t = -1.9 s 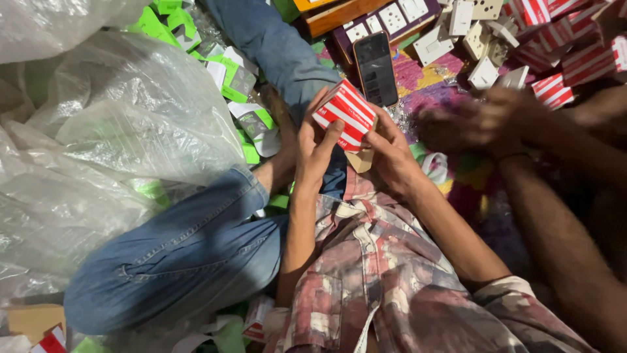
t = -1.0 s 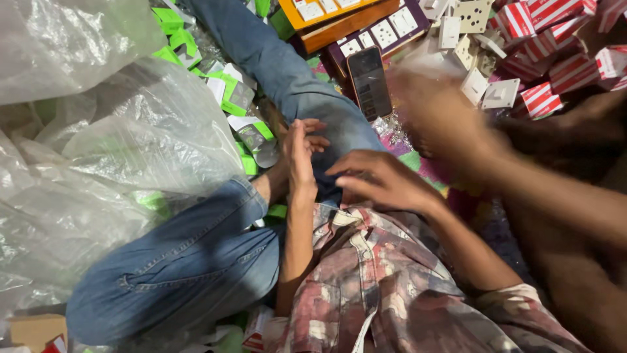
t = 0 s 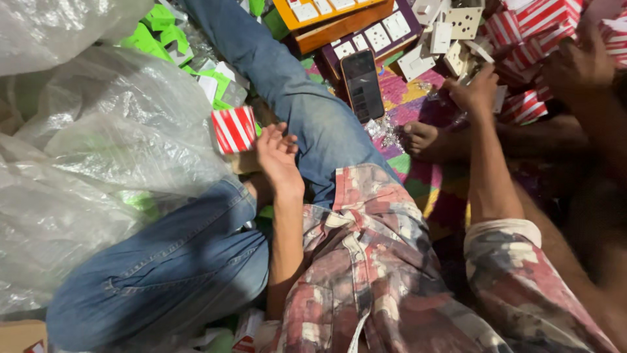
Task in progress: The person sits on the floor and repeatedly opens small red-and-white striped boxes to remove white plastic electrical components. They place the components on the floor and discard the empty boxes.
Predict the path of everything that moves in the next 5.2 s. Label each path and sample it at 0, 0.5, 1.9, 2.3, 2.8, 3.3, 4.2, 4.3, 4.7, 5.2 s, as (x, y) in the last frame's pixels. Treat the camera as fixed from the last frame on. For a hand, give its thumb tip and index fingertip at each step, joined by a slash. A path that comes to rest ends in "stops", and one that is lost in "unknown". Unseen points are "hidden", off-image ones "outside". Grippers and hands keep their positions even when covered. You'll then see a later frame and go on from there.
red-and-white striped box: (234, 130) (246, 121) hidden hidden hidden hidden hidden hidden hidden hidden
red-and-white striped box: hidden hidden (584, 88) (584, 88) (566, 80) (565, 81) (333, 107) (308, 158) (296, 159) (306, 179)
left hand: (262, 133)/(274, 128) (240, 148)/(262, 140) (358, 166)/(343, 164) (359, 160)/(344, 159) (361, 159)/(345, 159) (360, 158)/(342, 158) (296, 128)/(315, 109) (295, 130)/(310, 107) (317, 144)/(315, 124) (291, 120)/(332, 127)
right hand: (449, 80)/(487, 62) (397, 77)/(415, 59) (359, 351)/(327, 336) (409, 109)/(419, 89) (515, 71)/(536, 58) (539, 80)/(568, 62) (377, 107)/(365, 89) (355, 123)/(335, 115) (351, 161)/(340, 133) (340, 189)/(335, 143)

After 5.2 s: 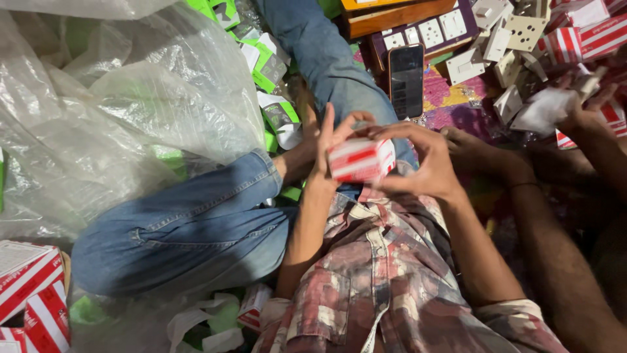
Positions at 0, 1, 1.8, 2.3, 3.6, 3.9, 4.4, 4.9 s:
red-and-white striped box: (361, 160) (364, 136) (367, 137) (389, 132) (369, 143) (358, 141) stops
left hand: (332, 107)/(371, 120) (368, 126)/(360, 102) (348, 124)/(351, 103) (371, 124)/(361, 104) (341, 126)/(348, 141) (322, 131)/(333, 115) (326, 131)/(340, 124) (327, 131)/(343, 123)
right hand: (376, 181)/(378, 134) (386, 144)/(385, 113) (419, 142)/(406, 119) (440, 120)/(442, 98) (375, 166)/(370, 149) (363, 179)/(371, 165) (362, 167)/(372, 143) (391, 147)/(395, 146)

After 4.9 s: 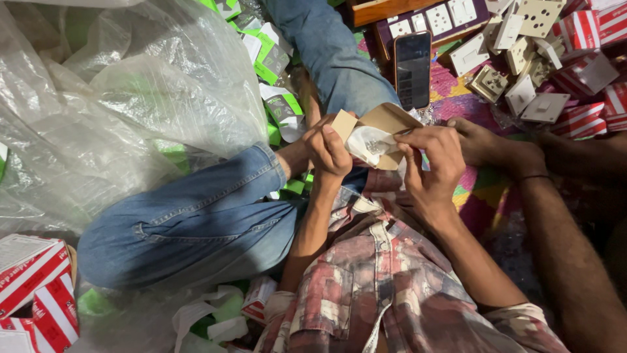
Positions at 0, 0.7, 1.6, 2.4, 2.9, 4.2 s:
thin white plastic wrapper: (370, 144) (368, 146) (373, 148) (371, 142) (387, 139) (478, 140)
left hand: (333, 125)/(349, 116) (345, 129)/(356, 120) (355, 132)/(365, 124) (338, 121)/(351, 114) (347, 123)/(356, 120) (344, 116)/(356, 126)
right hand: (399, 142)/(403, 140) (380, 153)/(381, 140) (382, 162)/(388, 148) (415, 146)/(428, 135) (416, 127)/(423, 123) (543, 122)/(544, 119)

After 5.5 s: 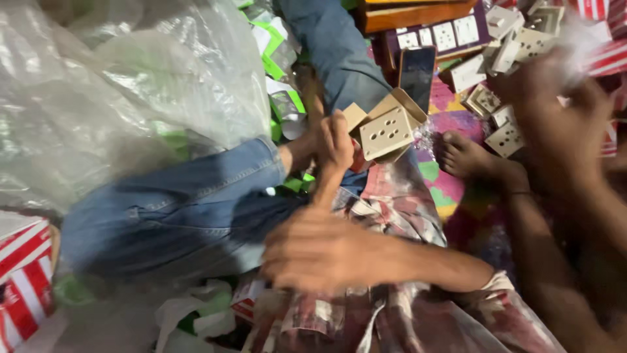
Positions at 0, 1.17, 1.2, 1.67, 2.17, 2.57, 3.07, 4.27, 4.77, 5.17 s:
red-and-white striped box: (374, 133) (380, 144) (380, 142) (384, 141) hidden hidden hidden hidden hidden hidden
white plastic socket: (385, 133) (525, 107) (541, 104) stops
red-and-white striped box: hidden hidden hidden hidden hidden outside (602, 121) (394, 119) (423, 134) (420, 128)
left hand: (338, 116)/(339, 115) (353, 118)/(352, 131) (353, 117)/(353, 127) (364, 114)/(367, 111) (318, 102)/(344, 107) (324, 100)/(347, 110) (349, 103)/(357, 110) (373, 112)/(383, 107) (387, 138)/(394, 116) (359, 110)/(349, 94)
right hand: (298, 287)/(287, 271) (587, 116)/(539, 96) (595, 115)/(549, 92) (392, 161)/(411, 131) (411, 261)/(382, 260) (395, 180)/(394, 165) (564, 114)/(612, 105) (388, 153)/(409, 93) (409, 144)/(418, 124) (418, 144)/(417, 117)

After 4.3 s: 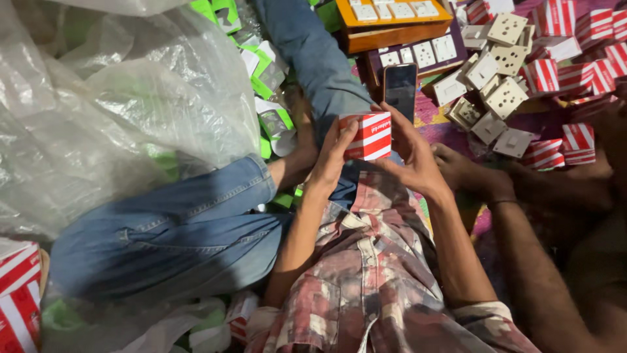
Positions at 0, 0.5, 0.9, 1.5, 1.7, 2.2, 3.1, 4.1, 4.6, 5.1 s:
red-and-white striped box: (365, 136) (395, 147) (391, 142) (391, 152) (390, 152) (387, 150) (378, 140) (400, 147) (374, 159) (363, 162)
left hand: (351, 126)/(360, 120) (367, 150)/(372, 127) (338, 126)/(327, 111) (341, 132)/(321, 106) (339, 132)/(315, 103) (341, 133)/(335, 114) (329, 117)/(311, 95) (376, 142)/(374, 131) (337, 130)/(353, 131) (332, 135)/(345, 136)
right hand: (369, 165)/(382, 106) (389, 154)/(395, 133) (397, 154)/(394, 127) (385, 168)/(388, 131) (384, 170)/(388, 132) (381, 171)/(388, 131) (392, 155)/(404, 120) (421, 142)/(410, 159) (412, 136)/(389, 136) (375, 184)/(372, 171)

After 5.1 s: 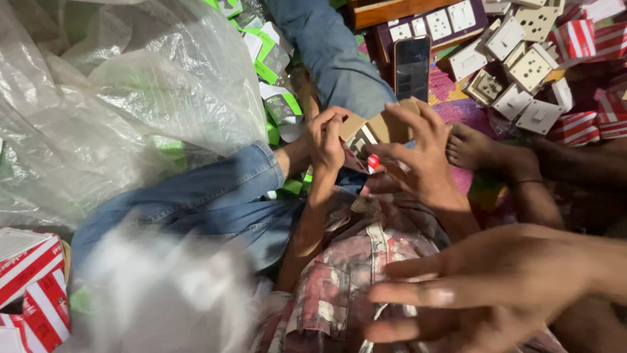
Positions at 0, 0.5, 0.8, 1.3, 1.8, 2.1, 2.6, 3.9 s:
red-and-white striped box: (364, 143) (353, 140) (358, 141) (365, 140) (366, 129) stops
thin white plastic wrapper: hidden (350, 149) (354, 150) (366, 148) (378, 145) (389, 124) (548, 59) hidden
white plastic switch: (362, 141) (348, 140) (355, 141) (366, 140) (368, 135) (368, 129) (359, 137) (362, 135)
left hand: (336, 116)/(351, 117) (317, 115)/(338, 114) (319, 123)/(335, 113) (335, 122)/(343, 113) (324, 111)/(338, 108) (325, 109)/(339, 109) (328, 110)/(348, 113) (326, 107)/(340, 110)
right hand: (382, 166)/(378, 153) (369, 181)/(382, 167) (376, 168)/(376, 158) (375, 161)/(376, 156) (403, 154)/(408, 144) (425, 125)/(426, 123) (560, 106)/(549, 88) (386, 143)/(390, 139)

